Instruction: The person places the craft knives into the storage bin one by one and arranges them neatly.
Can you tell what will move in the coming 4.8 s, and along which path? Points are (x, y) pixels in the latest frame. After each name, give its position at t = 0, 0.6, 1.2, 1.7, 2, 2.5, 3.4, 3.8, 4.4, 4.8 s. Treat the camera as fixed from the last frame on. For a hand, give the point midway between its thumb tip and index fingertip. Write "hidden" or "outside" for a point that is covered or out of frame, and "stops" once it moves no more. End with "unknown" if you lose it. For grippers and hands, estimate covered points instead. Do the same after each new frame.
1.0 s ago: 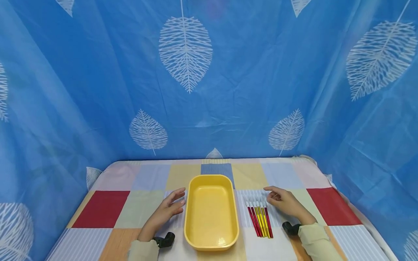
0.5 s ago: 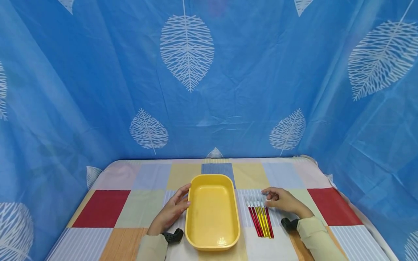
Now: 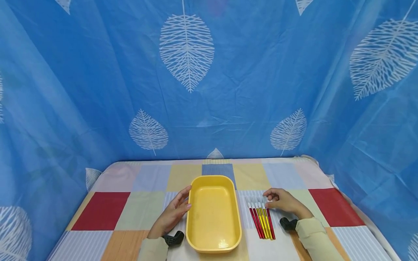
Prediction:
red craft knife: (270, 220) (271, 217) (267, 213) (259, 213) (254, 212) (247, 209) (229, 204) (223, 203) (214, 205) (208, 206)
right hand: (267, 203) (268, 199) (264, 192) (258, 192) (253, 192) (246, 188) (228, 185) (222, 184) (213, 187) (206, 187)

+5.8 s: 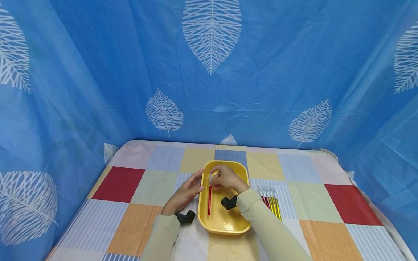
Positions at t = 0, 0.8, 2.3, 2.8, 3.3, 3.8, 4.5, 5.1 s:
right hand: (211, 180) (208, 184) (217, 178) (226, 180) (238, 179) (248, 179) (263, 175) (275, 174)

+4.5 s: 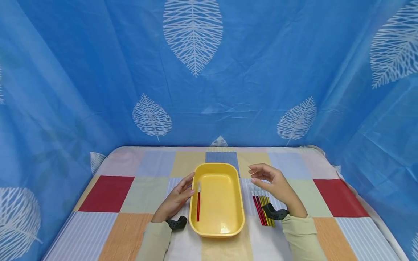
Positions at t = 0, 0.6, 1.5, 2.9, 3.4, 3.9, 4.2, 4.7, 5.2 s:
right hand: (252, 175) (264, 173) (268, 180) (268, 191) (268, 192) (269, 190) (268, 189) (269, 186) (268, 181)

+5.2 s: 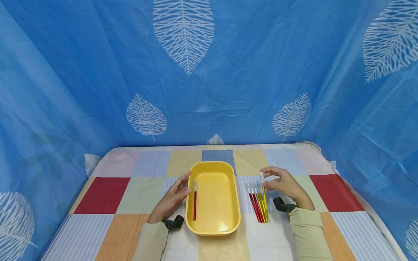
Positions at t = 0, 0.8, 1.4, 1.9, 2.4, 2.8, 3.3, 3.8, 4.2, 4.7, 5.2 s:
gold craft knife: (265, 196) (256, 194) (248, 194) (241, 196) (234, 195) (229, 194) (220, 192) (213, 193) (207, 195) (202, 196) (198, 199)
right hand: (263, 178) (255, 176) (248, 175) (242, 177) (235, 176) (228, 175) (220, 173) (212, 175) (206, 176) (202, 179) (198, 182)

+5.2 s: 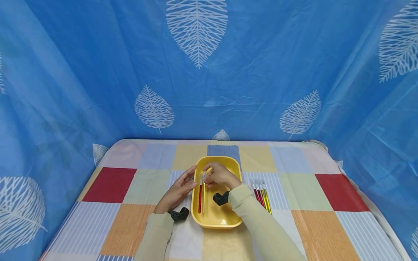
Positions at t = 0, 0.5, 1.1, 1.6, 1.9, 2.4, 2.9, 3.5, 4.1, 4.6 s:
right hand: (204, 177) (204, 179) (204, 180) (205, 178) (204, 174) (205, 172) (211, 168) (225, 169) (238, 171) (248, 170)

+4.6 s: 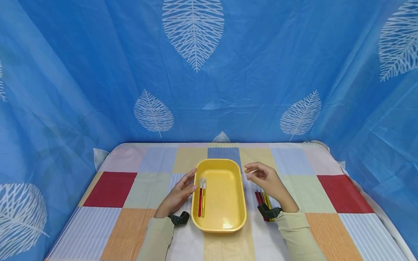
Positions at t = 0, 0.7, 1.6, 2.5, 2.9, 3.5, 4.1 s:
right hand: (248, 173) (260, 170) (265, 176) (266, 184) stops

